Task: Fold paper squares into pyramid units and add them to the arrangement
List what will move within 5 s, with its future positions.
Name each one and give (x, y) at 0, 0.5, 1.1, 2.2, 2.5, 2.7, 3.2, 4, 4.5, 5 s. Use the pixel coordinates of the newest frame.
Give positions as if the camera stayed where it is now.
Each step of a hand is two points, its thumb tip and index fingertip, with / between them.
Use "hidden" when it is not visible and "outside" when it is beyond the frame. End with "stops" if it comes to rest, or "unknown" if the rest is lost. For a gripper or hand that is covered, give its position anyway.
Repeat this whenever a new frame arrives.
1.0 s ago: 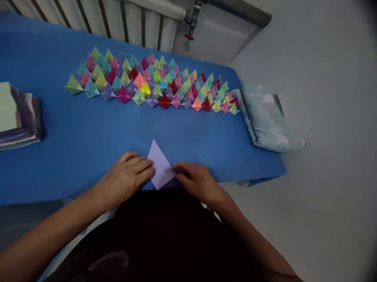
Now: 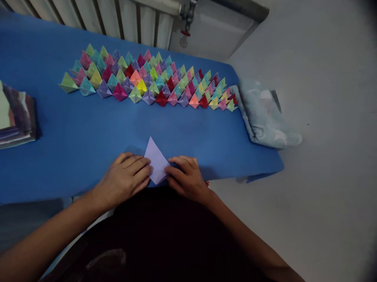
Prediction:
lavender folded origami paper: (156, 162) (155, 156) (156, 157) (154, 157) (154, 157) (153, 157) (149, 157) (167, 96) (171, 103) (171, 112)
left hand: (148, 173)/(152, 171) (148, 167)/(149, 166) (149, 162)/(146, 165) (141, 174)/(158, 167) (129, 177)/(142, 166) (131, 177)/(142, 166) (141, 160)/(137, 149) (161, 97)/(156, 102) (162, 103)/(158, 110) (164, 109)/(160, 115)
right hand: (169, 175)/(165, 170) (172, 169)/(172, 170) (172, 167)/(173, 171) (177, 170)/(165, 166) (172, 171)/(166, 167) (161, 162)/(161, 149) (160, 158)/(154, 145) (186, 74)/(185, 74) (175, 92)/(177, 87) (172, 107)/(171, 97)

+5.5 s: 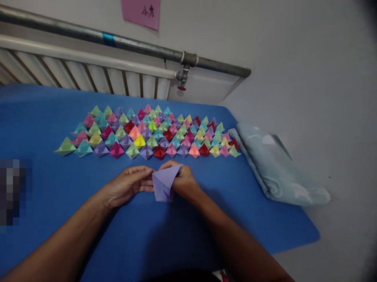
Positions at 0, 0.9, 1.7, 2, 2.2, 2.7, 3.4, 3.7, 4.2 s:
lavender folded origami paper: (165, 183) (153, 182) (153, 181) (155, 176) (156, 173) (155, 176) (155, 195) stops
left hand: (156, 170)/(156, 176) (151, 170)/(144, 175) (154, 175)/(142, 180) (156, 175)/(148, 179) (155, 177)/(146, 182) (152, 178)/(143, 182) (149, 196)/(138, 201) (149, 191)/(148, 194) (148, 207)/(156, 199)
right hand: (158, 177)/(159, 174) (168, 165)/(164, 161) (153, 182)/(157, 158) (154, 180)/(159, 158) (155, 178)/(159, 160) (157, 183)/(159, 160) (161, 186)/(158, 182) (162, 188)/(153, 186) (168, 188)/(158, 184)

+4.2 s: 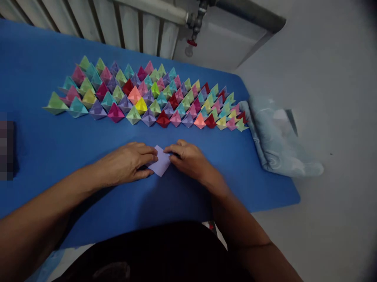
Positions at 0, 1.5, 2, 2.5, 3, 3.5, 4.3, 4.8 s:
left hand: (152, 170)/(160, 164) (150, 159)/(145, 160) (149, 156)/(144, 160) (151, 158)/(163, 154) (146, 163)/(156, 164) (151, 164)/(154, 163) (150, 163)/(152, 162) (152, 169)/(151, 162)
right hand: (172, 155)/(162, 151) (171, 155)/(171, 160) (170, 154)/(171, 158) (170, 154)/(174, 157) (174, 155)/(175, 156) (170, 157)/(159, 160) (164, 162)/(160, 160) (160, 159)/(159, 162)

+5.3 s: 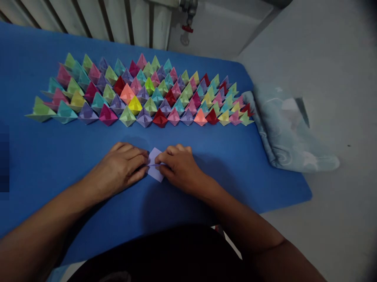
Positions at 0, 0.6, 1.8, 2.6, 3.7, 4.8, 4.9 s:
lavender folded origami paper: (156, 164) (156, 165) (156, 165) (158, 164) hidden (172, 168) (172, 176)
left hand: (148, 167)/(149, 163) (151, 161)/(144, 162) (150, 159)/(142, 160) (144, 178)/(158, 166) unknown
right hand: (158, 165)/(156, 164) (155, 160)/(160, 164) (153, 150)/(161, 150) (152, 147)/(159, 146) (173, 149)/(174, 150) (169, 174)/(162, 167) (169, 178)/(163, 172)

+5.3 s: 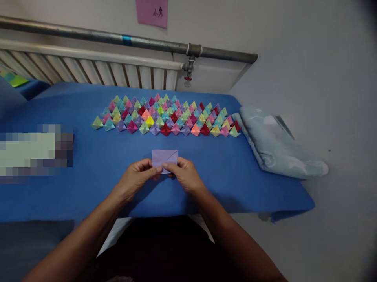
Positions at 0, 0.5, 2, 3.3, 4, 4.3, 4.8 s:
lavender folded origami paper: (164, 161) (164, 163) (163, 168) stops
left hand: (164, 166)/(159, 168) (158, 156)/(154, 164) (156, 166)/(153, 171) (159, 170)/(163, 170) (152, 178)/(164, 173) (147, 182)/(158, 174) (153, 178)/(162, 170)
right hand: (162, 162)/(163, 165) (163, 163)/(161, 163) (171, 170)/(172, 174) (174, 168)/(175, 173) (160, 178)/(159, 166) stops

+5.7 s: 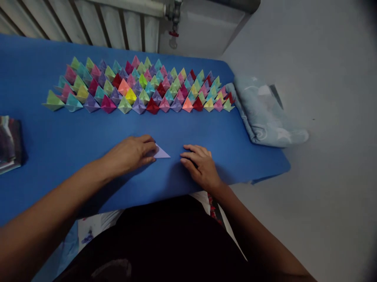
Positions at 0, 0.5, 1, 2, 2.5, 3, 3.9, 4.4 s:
lavender folded origami paper: (158, 152) (157, 151) (158, 150) (156, 126) (151, 120) (151, 120) (154, 123) (155, 125)
left hand: (153, 157)/(156, 154) (153, 155)/(154, 152) (154, 153)/(154, 152) (159, 122)/(153, 129) (152, 114)/(159, 121) (151, 114)/(158, 121) (154, 118)/(149, 126) (155, 117)/(150, 126)
right hand: (182, 158)/(179, 156) (181, 159)/(179, 156) (173, 152)/(170, 145) (163, 109)/(163, 110) (155, 110)/(154, 112) (154, 111)/(152, 112) (157, 122)/(155, 119) (156, 123)/(154, 121)

